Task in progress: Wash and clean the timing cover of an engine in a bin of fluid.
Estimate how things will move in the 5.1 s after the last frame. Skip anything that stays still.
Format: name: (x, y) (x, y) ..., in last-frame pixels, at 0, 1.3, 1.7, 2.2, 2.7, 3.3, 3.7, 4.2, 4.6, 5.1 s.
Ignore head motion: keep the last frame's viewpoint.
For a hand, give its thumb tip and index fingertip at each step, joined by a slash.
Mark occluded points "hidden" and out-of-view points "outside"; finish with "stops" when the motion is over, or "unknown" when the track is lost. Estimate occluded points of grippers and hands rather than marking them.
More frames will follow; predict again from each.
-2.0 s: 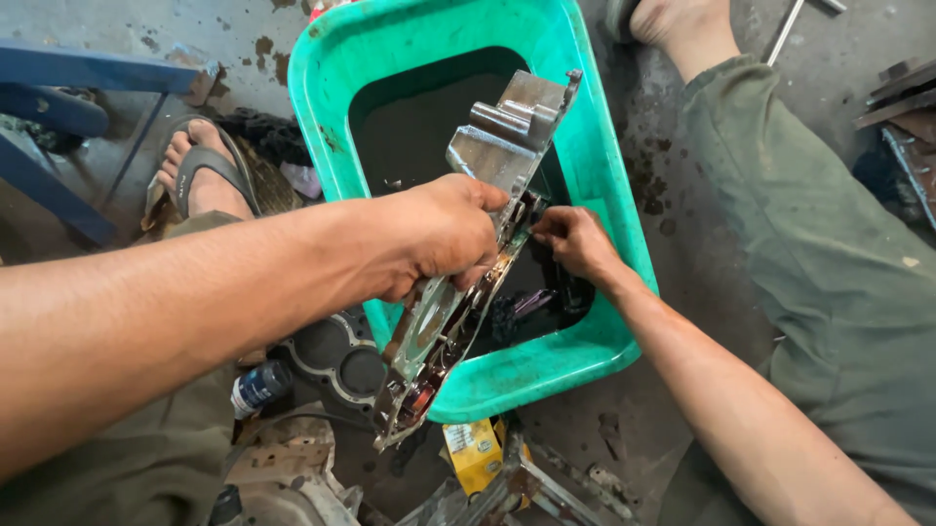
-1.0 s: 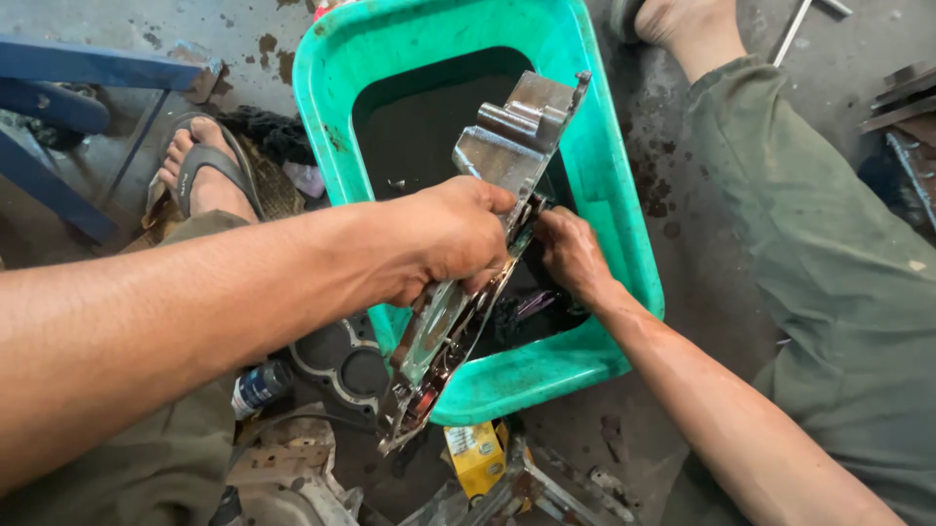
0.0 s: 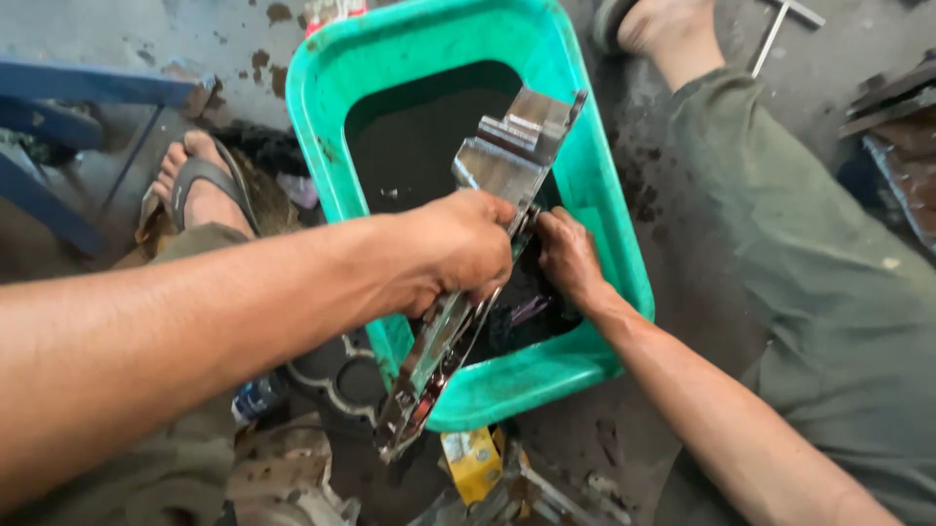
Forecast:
aluminium engine timing cover: (474, 278) (437, 262) (488, 169) (498, 175) (502, 173) (505, 177) (510, 180) (523, 182) (518, 177) (505, 160)
left hand: (493, 284)/(530, 256) (386, 362)/(357, 335) (353, 191)/(406, 118) (336, 184)/(442, 106) (362, 162)/(421, 109) (366, 172)/(434, 105) (368, 168)/(448, 101) (381, 173)/(465, 104) (371, 168)/(460, 94) (387, 176)/(419, 93)
right hand: (543, 239)/(531, 232) (519, 235)/(525, 222) (513, 245)/(509, 232) (505, 250)/(503, 244) (506, 250)/(501, 245) (506, 256)/(501, 248) (501, 254)/(497, 246) (503, 253)/(499, 248) (505, 253)/(508, 246) (514, 248)/(515, 243)

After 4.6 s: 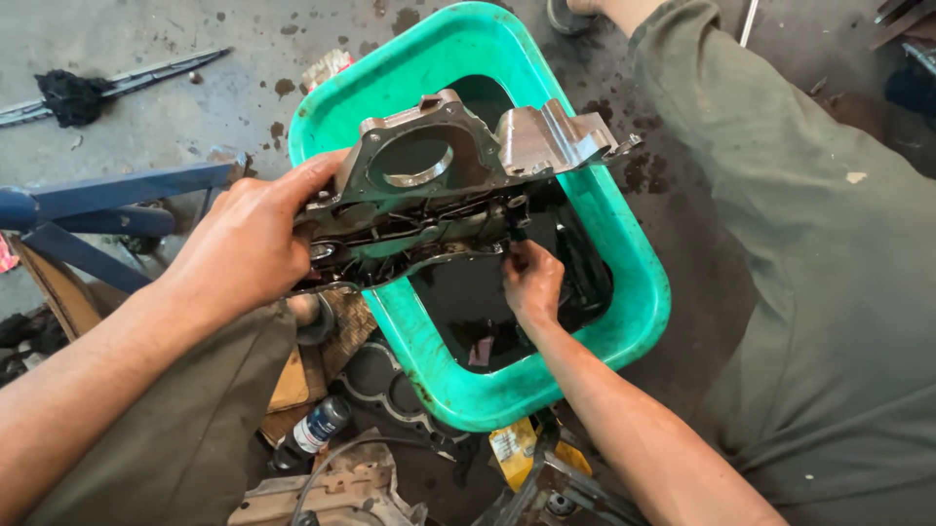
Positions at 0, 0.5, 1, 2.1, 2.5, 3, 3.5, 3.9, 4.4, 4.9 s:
left hand: (294, 232)/(351, 148) (316, 233)/(326, 155) (304, 243)/(343, 172) (309, 241)/(352, 170) (303, 243)/(348, 174) (310, 242)/(355, 175) (303, 240)/(347, 171) stops

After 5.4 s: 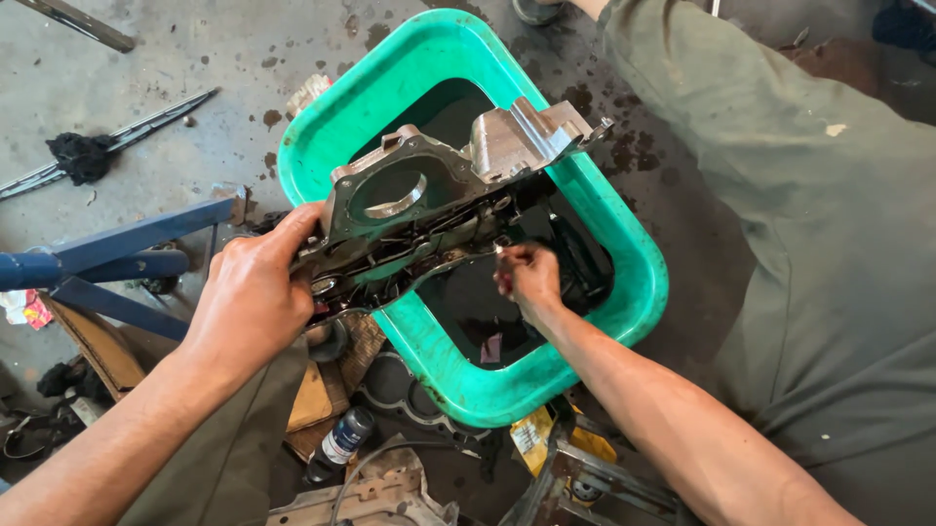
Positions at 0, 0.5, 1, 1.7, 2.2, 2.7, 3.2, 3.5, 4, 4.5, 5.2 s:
right hand: (505, 256)/(502, 255) (502, 252)/(500, 261) (503, 255)/(501, 261) (502, 257)/(499, 266) (504, 261)/(502, 265) (505, 257)/(501, 261) (500, 260)/(498, 266) (498, 258)/(500, 265) (501, 257)/(499, 263) (500, 252)/(497, 254) (525, 249)/(522, 243)

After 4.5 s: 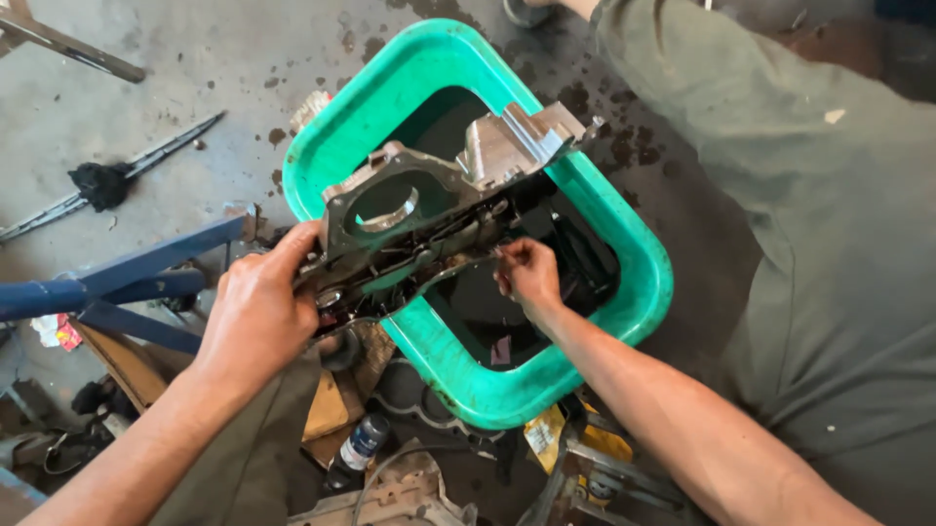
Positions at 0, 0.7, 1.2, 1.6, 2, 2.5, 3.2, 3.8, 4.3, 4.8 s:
right hand: (503, 253)/(500, 255) (529, 248)/(525, 242) (521, 253)/(520, 249) (528, 250)/(525, 242) (528, 248)/(524, 243) (515, 242)/(508, 243) (512, 244)/(506, 242) (518, 247)/(513, 237) (515, 246)/(508, 238) (507, 249)/(504, 249)

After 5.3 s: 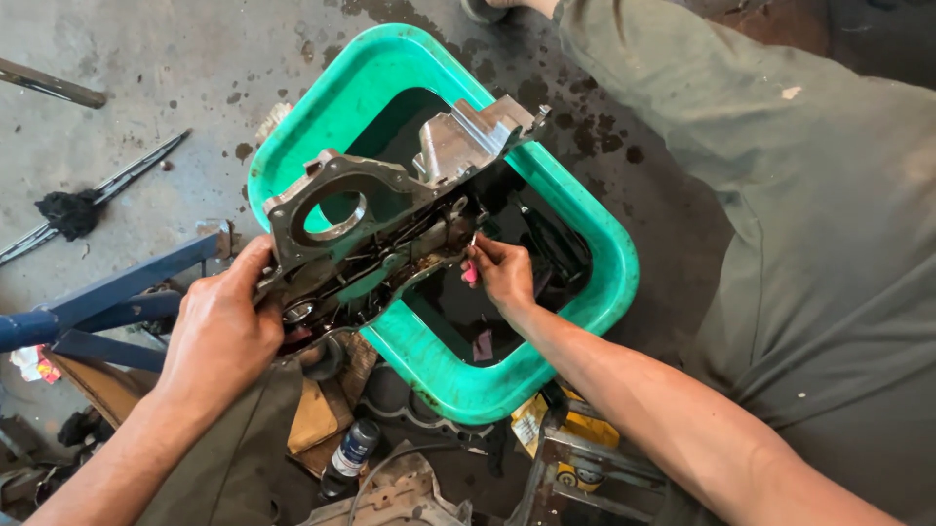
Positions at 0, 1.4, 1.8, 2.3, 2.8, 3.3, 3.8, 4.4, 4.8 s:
aluminium engine timing cover: (377, 237) (380, 229) (362, 227) (329, 255) (328, 261) (343, 256) (342, 252) stops
small pink-handled scraper: (469, 269) (492, 271) (496, 273) hidden hidden hidden hidden hidden hidden
left hand: (268, 302)/(274, 239) (271, 298)/(275, 236) (264, 302)/(268, 239) (262, 317)/(244, 262) (254, 334)/(259, 266) (262, 331)/(259, 267) (262, 325)/(262, 264) (266, 328)/(262, 265) (269, 321)/(268, 259)
right hand: (472, 246)/(467, 241) (496, 253)/(489, 241) (495, 250)/(489, 242) (443, 271)/(447, 275) (442, 276)/(441, 283) (445, 278)/(445, 280) (437, 267)/(448, 275) (450, 266)/(450, 280) (440, 267)/(463, 291)

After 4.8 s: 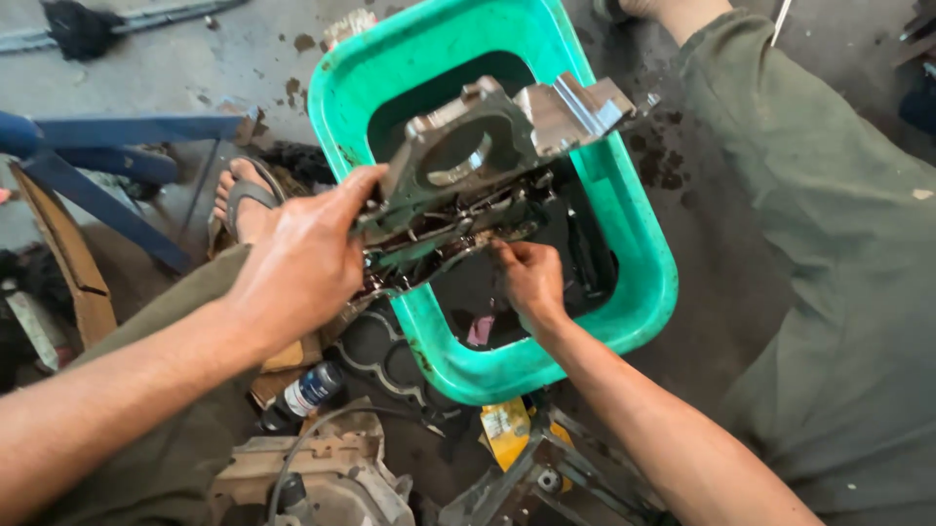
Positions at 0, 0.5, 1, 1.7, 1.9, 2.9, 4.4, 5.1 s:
right hand: (494, 242)/(506, 274) (504, 242)/(510, 249) (500, 244)/(504, 239) (493, 252)/(494, 242) (494, 251)/(495, 243) (504, 250)/(507, 243) (520, 241)/(522, 233) (512, 244)/(510, 231)

